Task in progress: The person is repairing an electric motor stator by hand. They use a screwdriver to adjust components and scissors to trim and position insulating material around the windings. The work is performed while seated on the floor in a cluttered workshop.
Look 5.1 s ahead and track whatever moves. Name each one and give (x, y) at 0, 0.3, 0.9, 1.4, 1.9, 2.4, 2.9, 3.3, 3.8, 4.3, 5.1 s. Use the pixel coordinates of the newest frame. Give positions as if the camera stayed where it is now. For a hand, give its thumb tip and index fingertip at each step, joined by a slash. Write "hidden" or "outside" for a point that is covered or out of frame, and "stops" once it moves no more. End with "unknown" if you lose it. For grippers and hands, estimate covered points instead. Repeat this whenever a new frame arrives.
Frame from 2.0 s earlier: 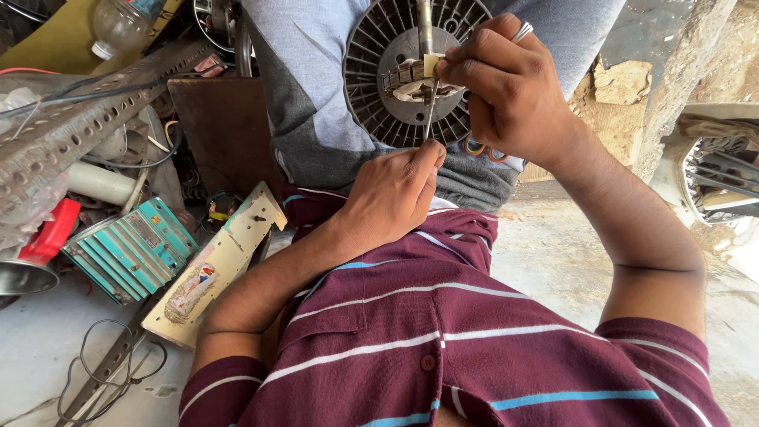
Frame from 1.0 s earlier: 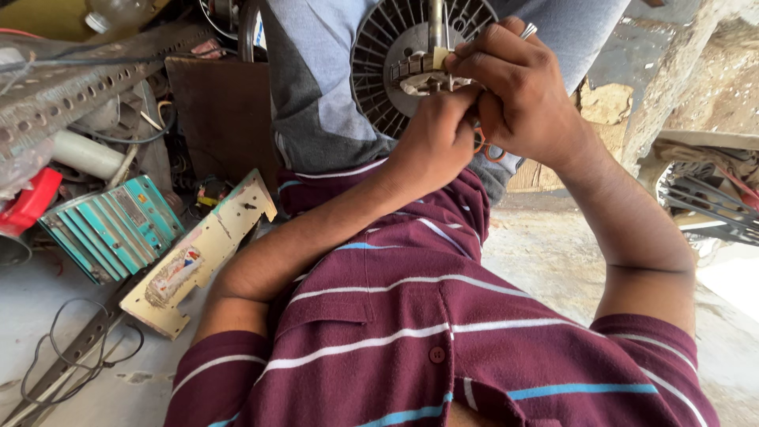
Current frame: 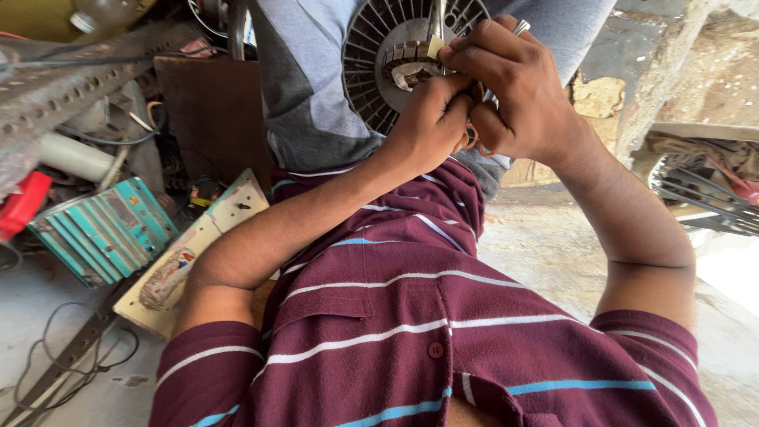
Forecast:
motor stator with metal shaft: (421, 61) (428, 57) (433, 56) (444, 50) (455, 51) (461, 51) (457, 58) (457, 56) (461, 62) (476, 63) (465, 65)
blue-handled screwdriver: (445, 69) (451, 68) (442, 81) hidden hidden hidden (412, 30) (412, 30) (412, 30) (412, 30) (533, 31)
left hand: (472, 94)/(473, 107) (478, 94)/(474, 106) (466, 110)/(461, 125) (358, 155)/(364, 165) (385, 93)/(387, 63) (457, 74)/(465, 14) (449, 89)/(450, 33) (462, 76)/(457, 57) (466, 79)/(457, 65) (466, 86)/(464, 73) (462, 79)/(447, 55)
right hand: (487, 107)/(456, 59) (489, 110)/(459, 52) (494, 82)/(459, 55) (453, 76)/(475, 53) (462, 70)/(487, 42) (490, 81)/(513, 47) (479, 83)/(500, 45) (464, 71)/(468, 66) (506, 73)/(496, 76) (484, 22)/(462, 3) outside

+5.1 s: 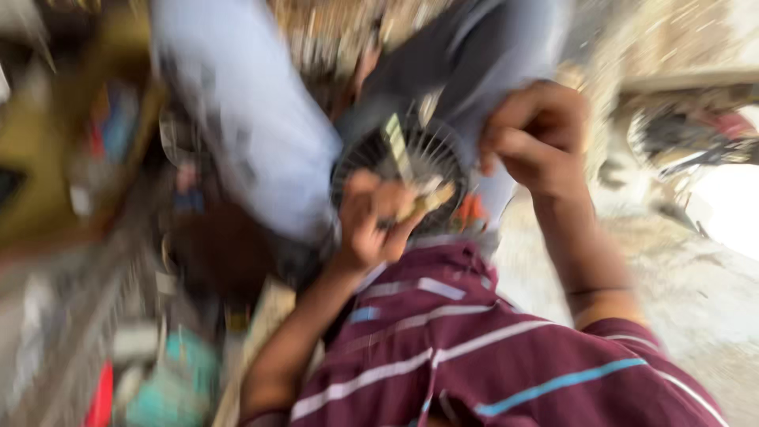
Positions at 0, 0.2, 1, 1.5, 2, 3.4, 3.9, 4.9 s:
motor stator with metal shaft: (422, 202) (404, 202) (418, 213) (415, 213) (417, 213) (415, 213) (421, 211) (440, 225)
blue-handled screwdriver: (472, 157) (505, 154) (502, 188) (502, 189) (501, 184) (496, 187) (515, 167) (492, 187)
left hand: (424, 208)/(404, 205) (418, 209)/(383, 199) (432, 226)/(406, 215) (435, 226)/(404, 214) (436, 224)/(404, 214) (435, 222)/(398, 207) (439, 227)/(401, 203) (454, 239)/(414, 202)
right hand: (497, 135)/(494, 126) (470, 178)/(477, 164) (467, 209)/(477, 193) (464, 207)/(480, 195) (465, 199)/(480, 189) (461, 196)/(475, 182) (495, 171)/(496, 167) (484, 213)/(499, 214)

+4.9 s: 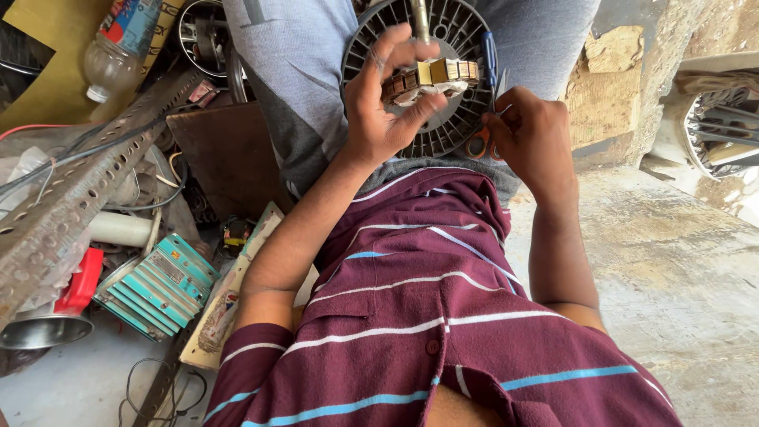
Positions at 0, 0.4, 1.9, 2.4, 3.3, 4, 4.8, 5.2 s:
orange-handled scissors: (487, 128) (487, 128) (487, 128) (487, 128) (525, 139) (457, 189) (460, 198) (462, 194)
yellow insulating paper strip with black print: hidden hidden hidden (438, 171) (424, 156) (419, 131) (422, 137) (424, 136)
left hand: (443, 102)/(405, 33) (439, 93)/(413, 38) (370, 107)/(354, 85) (446, 165)/(431, 175) (428, 164)/(424, 149) (430, 154)/(419, 127) (432, 160)/(422, 127) (434, 160)/(424, 128)
right hand: (484, 114)/(499, 115) (480, 96)/(496, 87) unknown

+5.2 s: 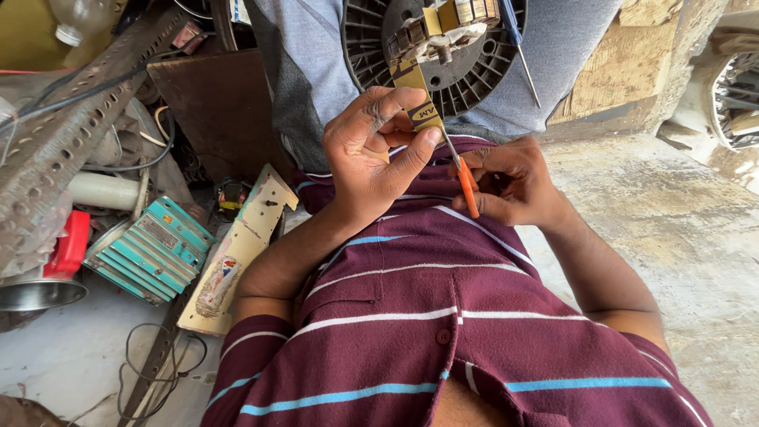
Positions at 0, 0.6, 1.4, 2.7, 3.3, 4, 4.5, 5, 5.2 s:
yellow insulating paper strip with black print: (420, 103) (418, 106) (427, 111) (441, 120) (444, 135) (450, 143) (453, 148) (425, 145) (427, 149)
left hand: (431, 131)/(421, 94) (431, 134)/(421, 98) (441, 143)/(434, 98) (453, 154)/(451, 112) (444, 144)/(444, 128) (450, 153)/(451, 140) (458, 162)/(460, 152) (418, 143)/(426, 90) (415, 148)/(432, 99)
right hand: (458, 202)/(454, 169) (457, 213)/(454, 175) (455, 208)/(457, 175) (458, 206)/(453, 178) (463, 210)/(454, 176) (462, 205)/(455, 175) (464, 200)/(464, 175) (473, 199)/(473, 172) (469, 204)/(465, 172)

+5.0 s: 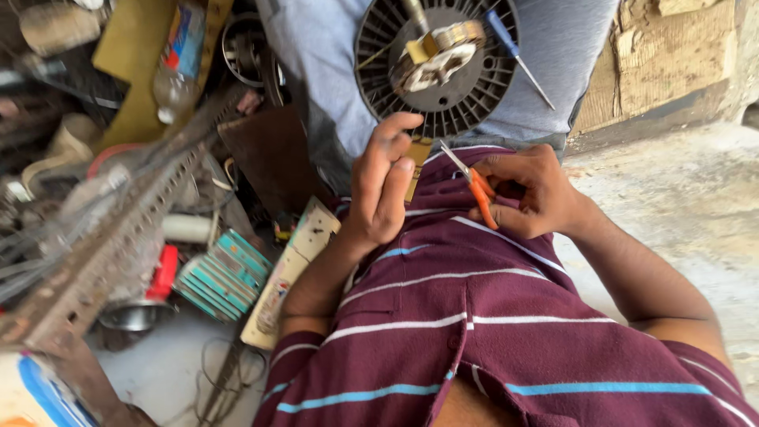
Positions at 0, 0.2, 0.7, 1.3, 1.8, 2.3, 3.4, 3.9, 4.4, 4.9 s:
orange-handled scissors: (474, 183) (466, 184) (468, 187) (475, 150) (465, 167) (458, 164) (452, 107) stops
yellow insulating paper strip with black print: (415, 164) (419, 166) (414, 169) (415, 146) (407, 145) (411, 140) (432, 128) (447, 142) (451, 141) (444, 133)
left hand: (409, 162)/(409, 116) (409, 167)/(418, 123) (405, 175)/(409, 155) (411, 148)/(411, 135) (406, 146)/(414, 122) (406, 159)/(409, 130) (423, 146)/(424, 121) (435, 146)/(428, 121) (440, 142)/(425, 109) (438, 131)/(430, 100)
right hand: (477, 209)/(476, 183) (474, 215)/(467, 185) (481, 217)/(469, 191) (461, 166)/(465, 129) (464, 198)/(458, 164) (462, 192)/(461, 161) (436, 158)/(448, 143) (446, 148)/(480, 119) (449, 148)/(477, 121) (456, 130)/(459, 125)

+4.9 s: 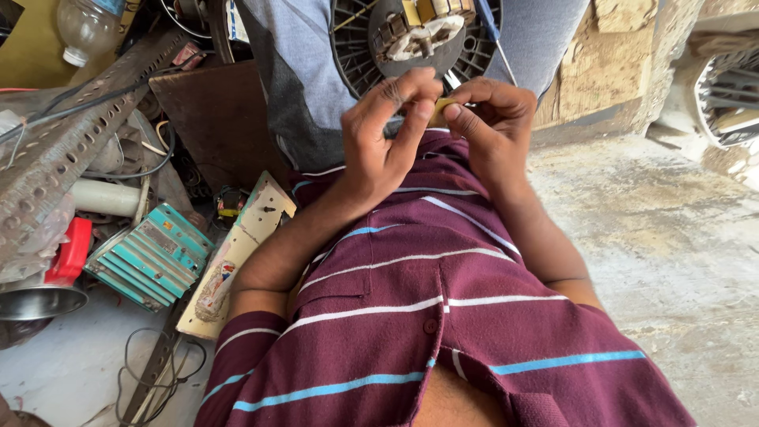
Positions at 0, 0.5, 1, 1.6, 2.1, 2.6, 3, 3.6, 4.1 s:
orange-handled scissors: (453, 81) (463, 99) (470, 112) (467, 138) (442, 139) (446, 138) (464, 133) (473, 91) (450, 76)
yellow insulating paper strip with black print: (440, 110) (439, 108) (398, 89) (403, 102) (405, 101) (404, 103) (409, 112) (390, 79) (427, 98)
left hand: (437, 106)/(436, 70) (431, 111)/(420, 76) (395, 87)/(371, 49) (404, 101)/(381, 63) (410, 103)/(394, 65) (413, 108)/(403, 79) (410, 109)/(392, 89) (372, 78)/(376, 56) (418, 102)/(407, 90)
right hand: (449, 109)/(452, 105) (442, 114)/(439, 108) (479, 130)/(483, 109) (455, 167)/(463, 139) (431, 174)/(443, 147) (433, 169)/(453, 154) (447, 138)/(465, 134) (474, 100)/(492, 97) (439, 112)/(441, 98)

